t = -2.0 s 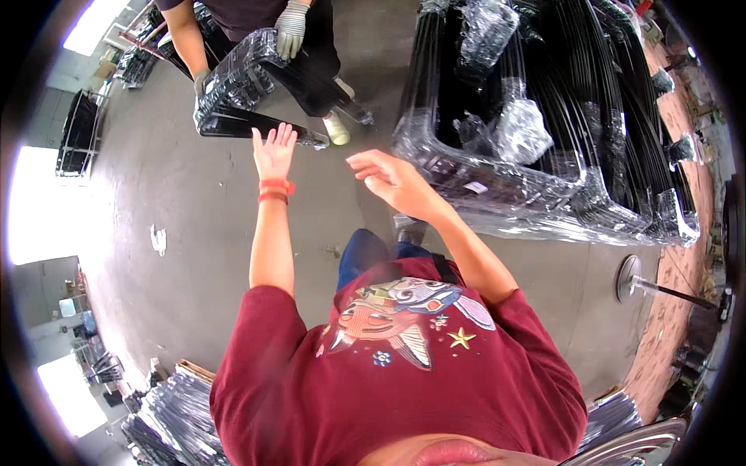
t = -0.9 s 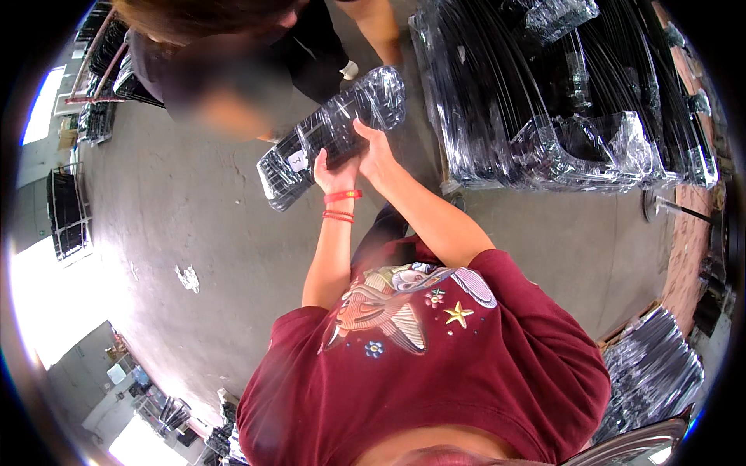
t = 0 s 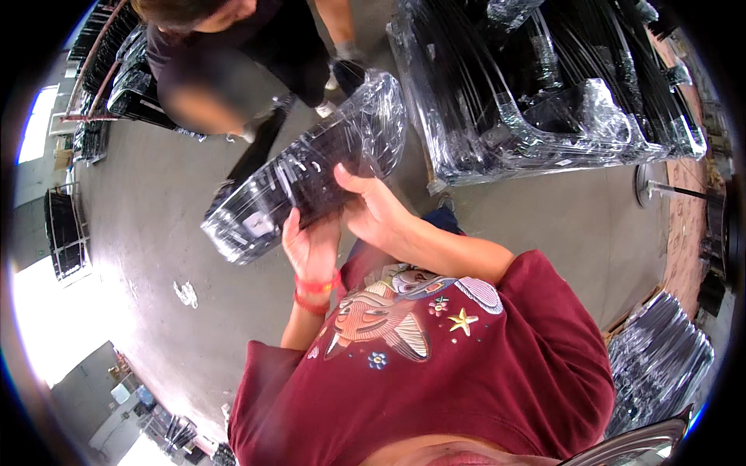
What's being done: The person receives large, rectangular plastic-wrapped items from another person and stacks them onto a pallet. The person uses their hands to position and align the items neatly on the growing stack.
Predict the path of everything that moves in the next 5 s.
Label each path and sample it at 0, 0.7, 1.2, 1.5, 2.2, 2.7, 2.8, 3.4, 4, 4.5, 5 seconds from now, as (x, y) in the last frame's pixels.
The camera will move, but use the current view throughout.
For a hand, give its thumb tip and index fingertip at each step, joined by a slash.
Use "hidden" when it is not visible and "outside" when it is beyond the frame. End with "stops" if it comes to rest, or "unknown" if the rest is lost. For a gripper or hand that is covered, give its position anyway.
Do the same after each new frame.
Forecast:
plastic-wrapped black U-frame bundle with white label: (309, 175) (471, 222) (603, 186) (633, 182) (658, 192) (662, 176) (659, 165) (644, 144) (654, 144) (648, 147) (642, 148)
left hand: (290, 211)/(305, 178) (443, 287)/(418, 207) (583, 240)/(571, 163) (636, 219)/(630, 165) (668, 219)/(669, 190) (674, 191)/(668, 176) (672, 179)/(668, 166) (684, 176)/(689, 151) (667, 155)/(660, 139) (664, 152)/(658, 140) (656, 147)/(654, 137)
right hand: (337, 163)/(324, 156) (545, 231)/(512, 201) (651, 193)/(637, 174) (665, 189)/(654, 170) (685, 215)/(681, 198) (686, 181)/(678, 171) (683, 170)/(676, 163) (665, 149)/(658, 148) (687, 158)/(681, 157) (670, 151)/(675, 142) (674, 139)/(673, 148)

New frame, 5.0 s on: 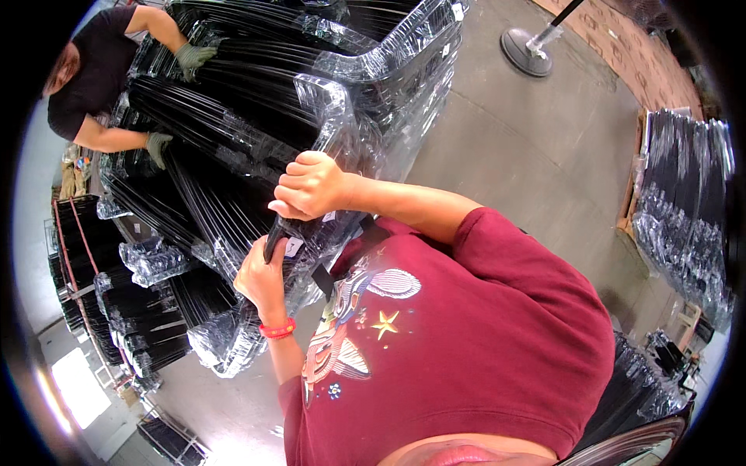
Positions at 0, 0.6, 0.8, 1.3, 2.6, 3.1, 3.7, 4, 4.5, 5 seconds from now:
left hand: (284, 239)/(268, 239) (267, 240)/(268, 234) (275, 227)/(267, 220) (285, 286)/(254, 276) (289, 416)/(281, 411) (247, 414)/(241, 407) (303, 454)/(300, 451) (296, 462)/(293, 458) (259, 452)/(257, 450) (233, 442)/(231, 439)
right hand: (274, 201)/(299, 197) (271, 186)/(290, 170) (286, 177)/(297, 166) (252, 222)/(252, 216) (232, 391)/(232, 385) (212, 406)/(208, 404) (239, 445)/(241, 444) (237, 445)/(239, 444) (199, 420)/(202, 415) (180, 408)/(178, 410)

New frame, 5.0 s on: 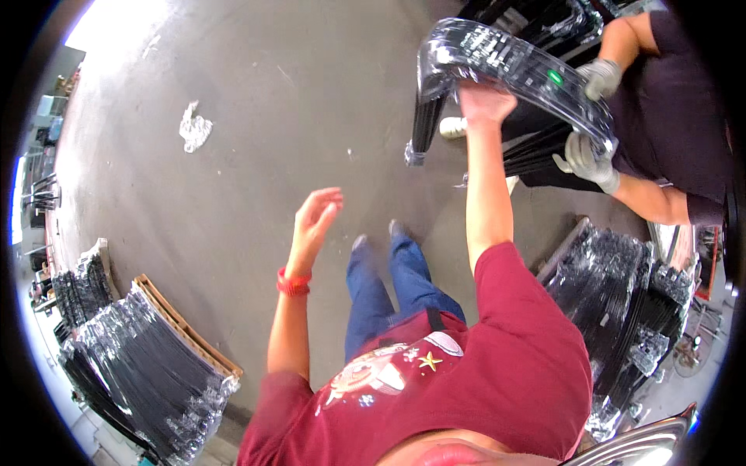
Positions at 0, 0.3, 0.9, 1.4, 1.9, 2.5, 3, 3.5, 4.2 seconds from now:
plastic-wrapped black U-frame bundle with green sticker: (519, 72) (522, 159) (507, 311) (465, 354) (453, 404) (518, 446) outside (582, 464) (606, 429)
left hand: (335, 206)/(339, 193) (377, 167)/(389, 171) (452, 268)/(479, 276) (434, 309)/(447, 312) (381, 357)/(393, 345) (460, 419)/(474, 410) (543, 459)/(552, 454) (572, 433)/(576, 433) (607, 415)/(605, 406)
right hand: (512, 72)/(497, 50) (533, 154)/(520, 136) (530, 326)/(529, 304) (472, 351)/(475, 335) (463, 414)/(468, 412) (523, 446)/(527, 447) outside (578, 455)/(582, 455) (600, 417)/(602, 414)

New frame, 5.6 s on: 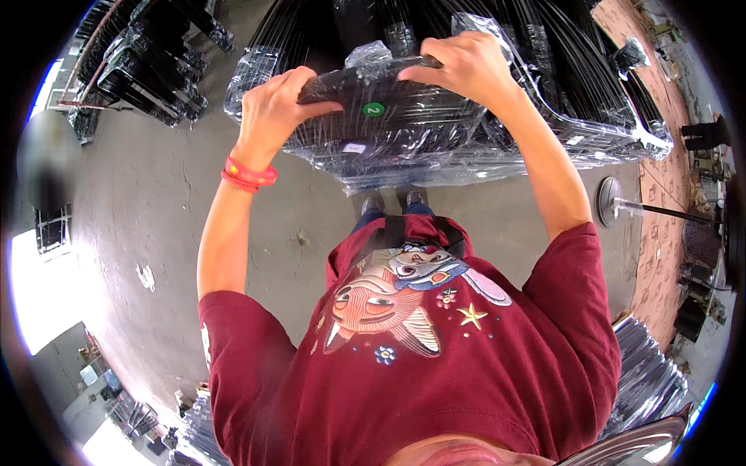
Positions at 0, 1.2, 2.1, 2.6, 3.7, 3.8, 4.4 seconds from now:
plastic-wrapped black U-frame bundle with green sticker: (373, 96) (349, 103) (331, 98) (356, 105) (405, 105) (404, 104) (383, 97)
left hand: (336, 106)/(312, 85) (309, 102)/(292, 84) (229, 105)/(247, 91) (233, 113)/(220, 98) (371, 72)/(363, 70) (371, 72)/(364, 73) (326, 200)/(327, 179)
right hand: (402, 79)/(442, 60) (425, 55)/(442, 69) (478, 84)/(474, 73) (497, 80)/(520, 58) (416, 60)/(423, 67) (416, 59)/(424, 67) (436, 46)/(444, 58)

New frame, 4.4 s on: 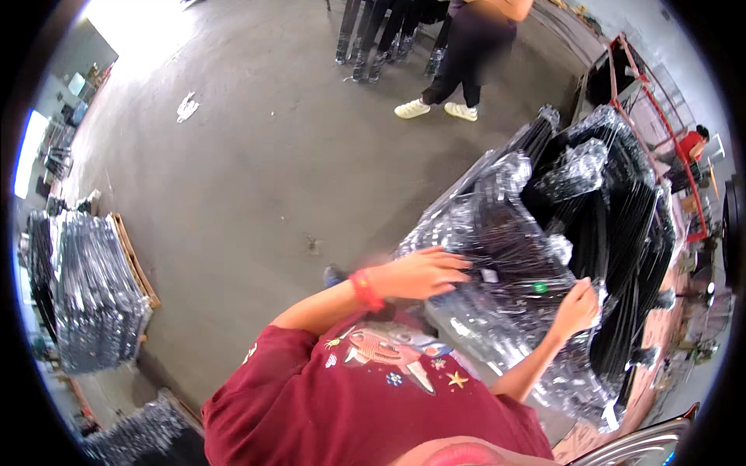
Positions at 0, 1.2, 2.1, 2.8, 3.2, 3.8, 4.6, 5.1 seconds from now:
plastic-wrapped black U-frame bundle with green sticker: hidden hidden (351, 11) (337, 87) (294, 169) (276, 153) (281, 200) (498, 266)
left hand: (446, 286)/(464, 276) (220, 140)/(228, 137) (215, 131)/(222, 128) (282, 104)/(306, 111) (293, 186)/(298, 168) (255, 167)/(264, 149) (200, 162)/(243, 155) (330, 165)/(417, 170)
right hand: (585, 279)/(577, 286) (324, 76)/(325, 81) (341, 35)/(345, 49) (346, 94)/(341, 95) (322, 196)/(325, 195) (290, 181)/(298, 174) (301, 261)/(324, 225) (526, 346)/(534, 312)

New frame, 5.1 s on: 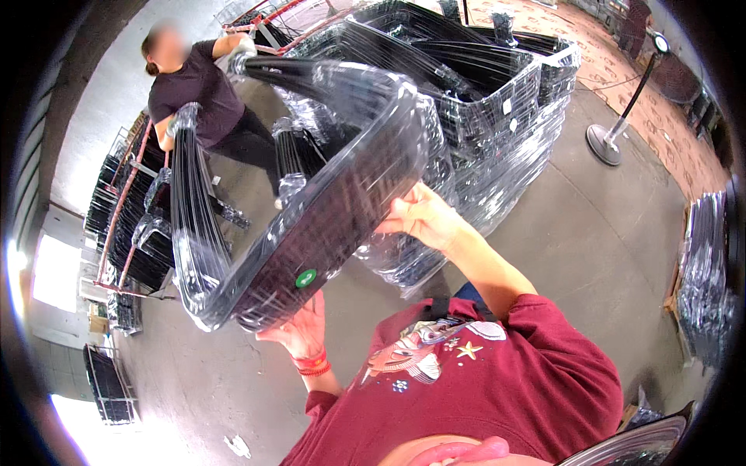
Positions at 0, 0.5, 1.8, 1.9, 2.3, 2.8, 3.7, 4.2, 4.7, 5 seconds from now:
plastic-wrapped black U-frame bundle with green sticker: (326, 227) (484, 105) (582, 48) (575, 47) (557, 46) (561, 41) (561, 45) (552, 41) stops
left hand: (250, 340)/(262, 280) (454, 149)/(437, 130) (577, 71)/(580, 76) (570, 66)/(574, 71) (563, 28)/(553, 25) (557, 39)/(541, 33) (550, 30)/(539, 40) (554, 23)/(545, 21) (571, 105)/(563, 104) (581, 215)/(571, 209)
right hand: (393, 200)/(370, 191) (550, 76)/(541, 45) (596, 45)/(586, 33) (588, 42)/(579, 32) (565, 38)/(557, 31) (567, 36)/(564, 30) (558, 19)/(557, 28) (570, 19)/(566, 21) (577, 75)/(576, 79) (557, 123)/(552, 131)

